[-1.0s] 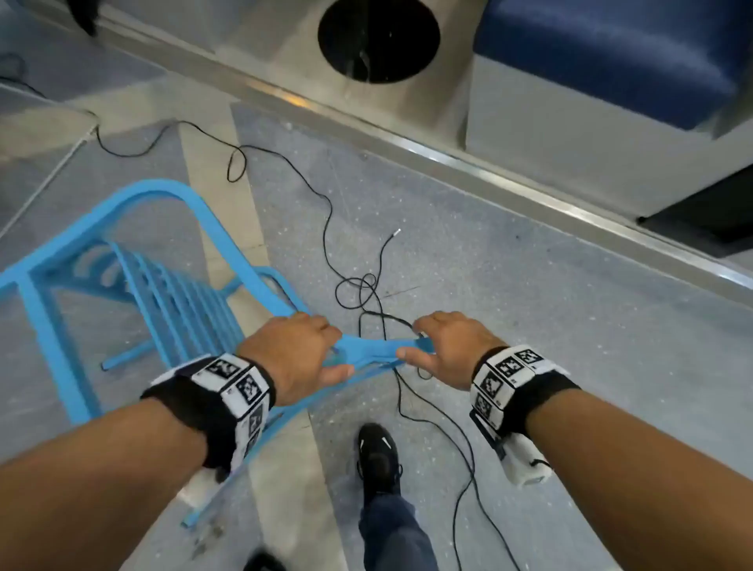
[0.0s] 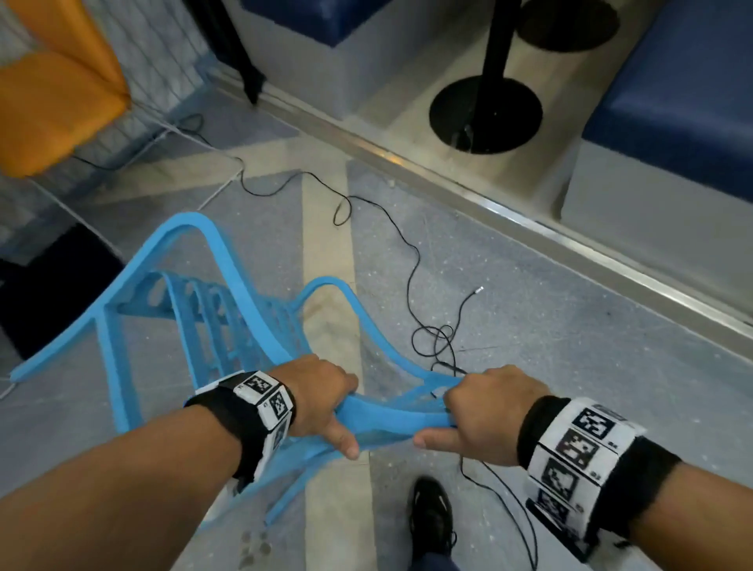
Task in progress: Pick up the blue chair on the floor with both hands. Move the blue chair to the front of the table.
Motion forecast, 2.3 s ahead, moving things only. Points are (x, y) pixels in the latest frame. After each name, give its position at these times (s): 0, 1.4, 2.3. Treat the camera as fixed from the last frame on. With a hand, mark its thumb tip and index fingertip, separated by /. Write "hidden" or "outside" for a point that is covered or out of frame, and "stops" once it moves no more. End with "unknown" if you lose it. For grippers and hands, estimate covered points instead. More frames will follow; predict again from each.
blue plastic slatted chair: (229, 341) outside hidden
right hand: (414, 443)/(463, 421) outside unknown

